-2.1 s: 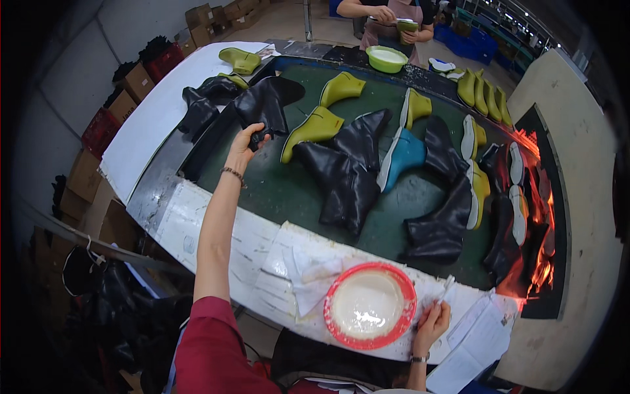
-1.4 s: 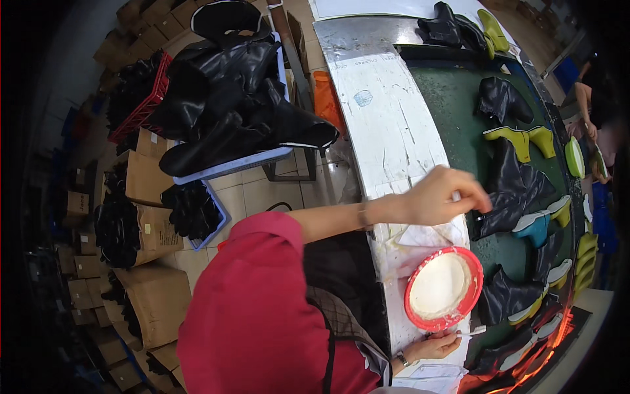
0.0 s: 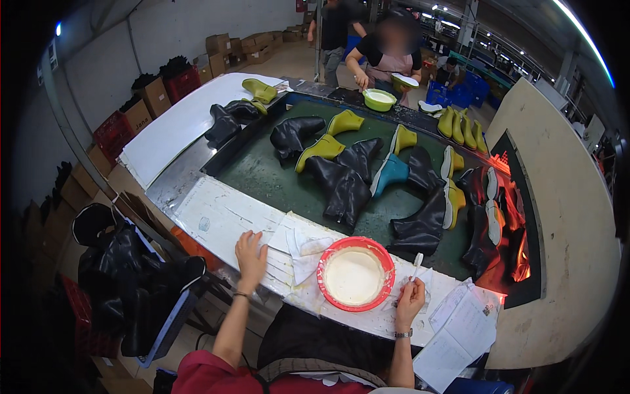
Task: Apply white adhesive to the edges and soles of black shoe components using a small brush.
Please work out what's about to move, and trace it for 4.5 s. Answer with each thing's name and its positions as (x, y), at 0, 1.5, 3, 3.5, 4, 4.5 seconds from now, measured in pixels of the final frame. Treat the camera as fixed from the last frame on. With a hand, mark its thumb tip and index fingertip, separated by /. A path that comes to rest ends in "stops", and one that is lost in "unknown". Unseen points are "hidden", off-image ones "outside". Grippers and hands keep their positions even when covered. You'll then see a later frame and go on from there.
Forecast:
black leather boot upper: (104, 302) (104, 302) (104, 302) (104, 302) (111, 305) (76, 225)
left hand: (262, 245)/(262, 234) (263, 248)/(262, 237) (271, 245)/(270, 234) (253, 255)/(252, 239) (110, 316)/(90, 306) (73, 260)/(66, 250)

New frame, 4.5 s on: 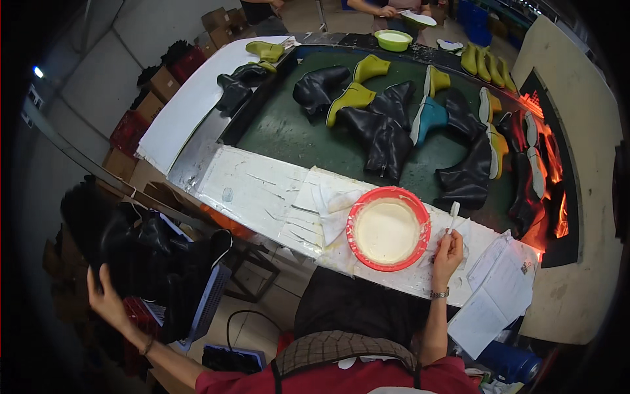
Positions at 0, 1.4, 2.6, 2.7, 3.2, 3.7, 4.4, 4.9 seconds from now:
small white brush: (453, 219) (435, 202) (416, 225) (418, 225) (409, 233) (396, 219) (427, 233) (431, 235)
black leather boot upper: (98, 231) (294, 224) (327, 254) (331, 257) (342, 243) (336, 273) (307, 211) (305, 211)
left hand: (100, 265)/(94, 259) (307, 213)/(309, 223) (326, 243)/(326, 243) (334, 242)/(334, 240) (343, 226)/(345, 221) (341, 255)/(340, 239) (321, 217)/(296, 170) (282, 251)/(292, 201)
right hand: (447, 237)/(446, 232) (407, 228)/(424, 203) (430, 232)/(431, 227) (433, 236)/(433, 228) (424, 241)/(426, 230) (416, 223)/(413, 214) (441, 239)/(442, 235) (442, 251)/(444, 245)

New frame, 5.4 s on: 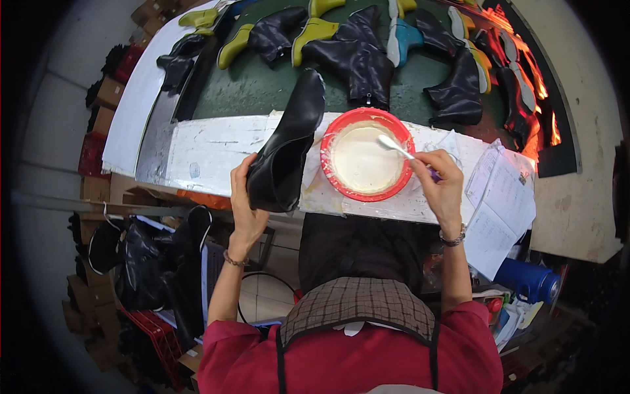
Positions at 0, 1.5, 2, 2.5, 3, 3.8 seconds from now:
small white brush: (401, 150) (373, 170) (385, 148) (368, 133) (388, 134) (353, 131)
black leather boot upper: (287, 148) (335, 119) (278, 121) (305, 172) (307, 174) (351, 209)
left hand: (268, 191)/(253, 156) (305, 154)/(274, 125) (250, 174)/(242, 146) (248, 211)/(254, 174) (244, 213)/(257, 181) (278, 221)/(299, 190)
right hand: (418, 161)/(419, 156) (396, 175)/(400, 165) (400, 152)/(403, 152) (395, 141)/(393, 129) (406, 140)/(406, 130) (379, 131)/(374, 120)

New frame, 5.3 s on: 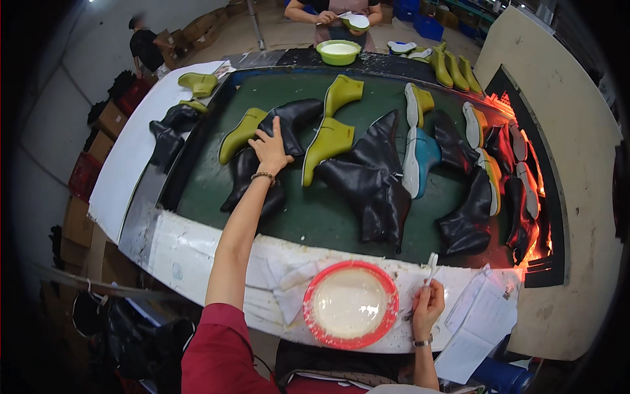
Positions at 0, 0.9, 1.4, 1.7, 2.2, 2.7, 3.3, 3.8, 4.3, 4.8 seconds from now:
small white brush: (431, 272) (437, 261) (436, 256) (449, 255) (452, 269) (374, 292) (382, 308) (386, 305) (341, 321) (328, 302)
black leather boot upper: hidden hidden (126, 325) (124, 326) (116, 329) (160, 293) (237, 268) (226, 284) (275, 349) (265, 308)
left hand: (292, 161)/(275, 116) (261, 168)/(249, 163) (80, 309)/(67, 319) (116, 323)/(103, 304) (107, 323)/(101, 314) (161, 288)/(146, 283) (237, 235)/(194, 218) (224, 256)/(210, 231) (292, 346)/(295, 334) (259, 284)/(258, 272)
right hand: (426, 288)/(426, 282) (432, 278)/(431, 270) (432, 272)/(432, 263) (443, 271)/(440, 261) (448, 287)/(445, 276) (386, 294)/(388, 289) (399, 313)/(404, 306) (404, 313)/(407, 307) (362, 322)/(362, 315) (345, 311)/(347, 303)

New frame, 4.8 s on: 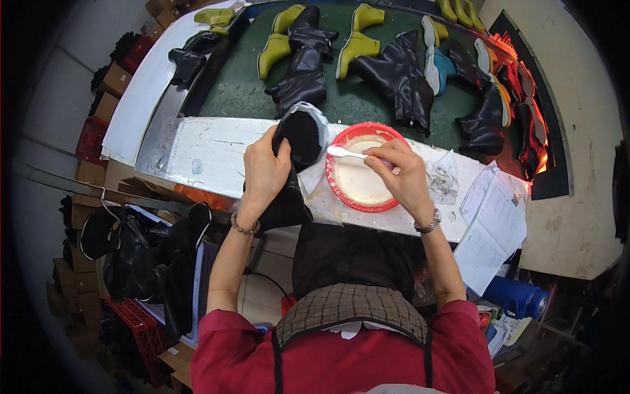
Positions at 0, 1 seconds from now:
small white brush: (352, 155) (298, 138)
black leather boot upper: (290, 167) (294, 147)
left hand: (286, 140)/(286, 131) (277, 119)/(274, 107)
right hand: (369, 163)/(370, 156) (303, 144)/(301, 130)

